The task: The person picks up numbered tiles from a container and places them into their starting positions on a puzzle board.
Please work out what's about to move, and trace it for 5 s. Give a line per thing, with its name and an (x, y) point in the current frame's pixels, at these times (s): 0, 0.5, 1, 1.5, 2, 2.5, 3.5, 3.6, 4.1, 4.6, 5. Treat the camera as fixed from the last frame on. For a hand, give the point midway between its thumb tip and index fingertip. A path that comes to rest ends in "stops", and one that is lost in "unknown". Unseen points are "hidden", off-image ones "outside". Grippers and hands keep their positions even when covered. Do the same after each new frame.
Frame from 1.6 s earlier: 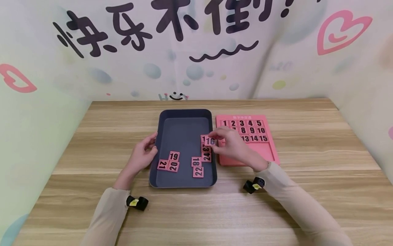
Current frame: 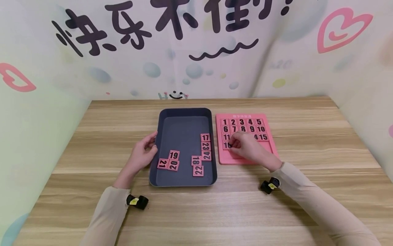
pink number tile 17: (205, 137) (205, 137) (203, 137) (197, 137) (195, 136) (194, 137) (220, 136) (225, 138) (238, 145) stops
right hand: (229, 147) (214, 137) (199, 135) (193, 136) (192, 134) (193, 137) (219, 138) (224, 140) (238, 146) (237, 147) (230, 140)

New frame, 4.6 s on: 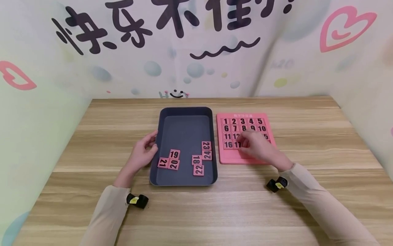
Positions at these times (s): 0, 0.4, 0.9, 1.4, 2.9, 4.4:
pink number tile 18: (196, 159) (196, 159) (196, 159) (196, 159) (204, 148) (253, 148)
right hand: (238, 146) (231, 140) (197, 149) (193, 158) (204, 148) (253, 150)

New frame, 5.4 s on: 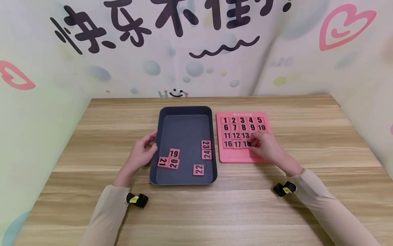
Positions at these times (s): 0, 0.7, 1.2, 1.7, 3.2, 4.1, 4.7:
pink number tile 19: (174, 153) (174, 153) (174, 153) (174, 153) (173, 151) (204, 134) (244, 134)
right hand: (249, 146) (230, 136) (191, 136) (173, 138) (173, 152) (205, 136) (244, 136)

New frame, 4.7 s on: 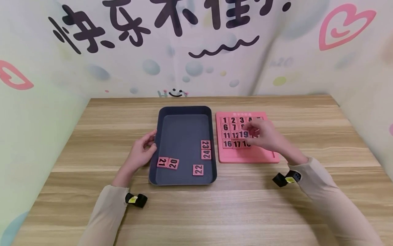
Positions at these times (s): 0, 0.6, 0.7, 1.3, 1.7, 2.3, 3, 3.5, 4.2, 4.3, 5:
pink number tile 19: (244, 135) (257, 142) stops
pink number tile 20: (174, 163) (174, 163) (174, 163) (174, 163) (174, 163) (174, 163) (174, 163) (173, 163) (175, 161) (176, 159) (217, 143)
right hand: (244, 136) (258, 144) (258, 145) (257, 145) (257, 145) (221, 131) (178, 158) (169, 164) (171, 161) (173, 159) (215, 142)

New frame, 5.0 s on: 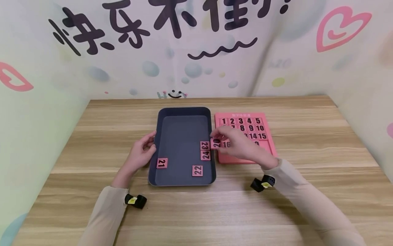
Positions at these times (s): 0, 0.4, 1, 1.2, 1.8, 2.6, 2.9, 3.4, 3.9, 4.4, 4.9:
pink number tile 20: (216, 143) (242, 141) (260, 142) (261, 142) (259, 145) (267, 144) stops
right hand: (214, 143) (239, 142) (257, 143) (257, 143) (256, 146) (266, 146) (266, 146) (265, 146) (233, 139) (193, 146) (167, 160)

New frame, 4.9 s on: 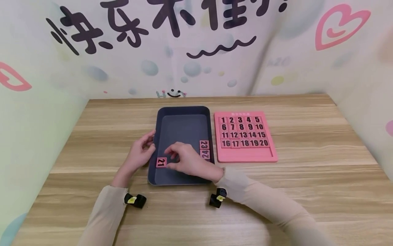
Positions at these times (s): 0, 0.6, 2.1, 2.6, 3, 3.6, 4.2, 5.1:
pink number tile 21: (161, 162) (161, 163) (213, 146) (229, 154) (229, 157) (230, 156) (227, 155) (227, 153)
right hand: (166, 160) (160, 163) (211, 147) (228, 156) (227, 158) (224, 158) (227, 156) (209, 155)

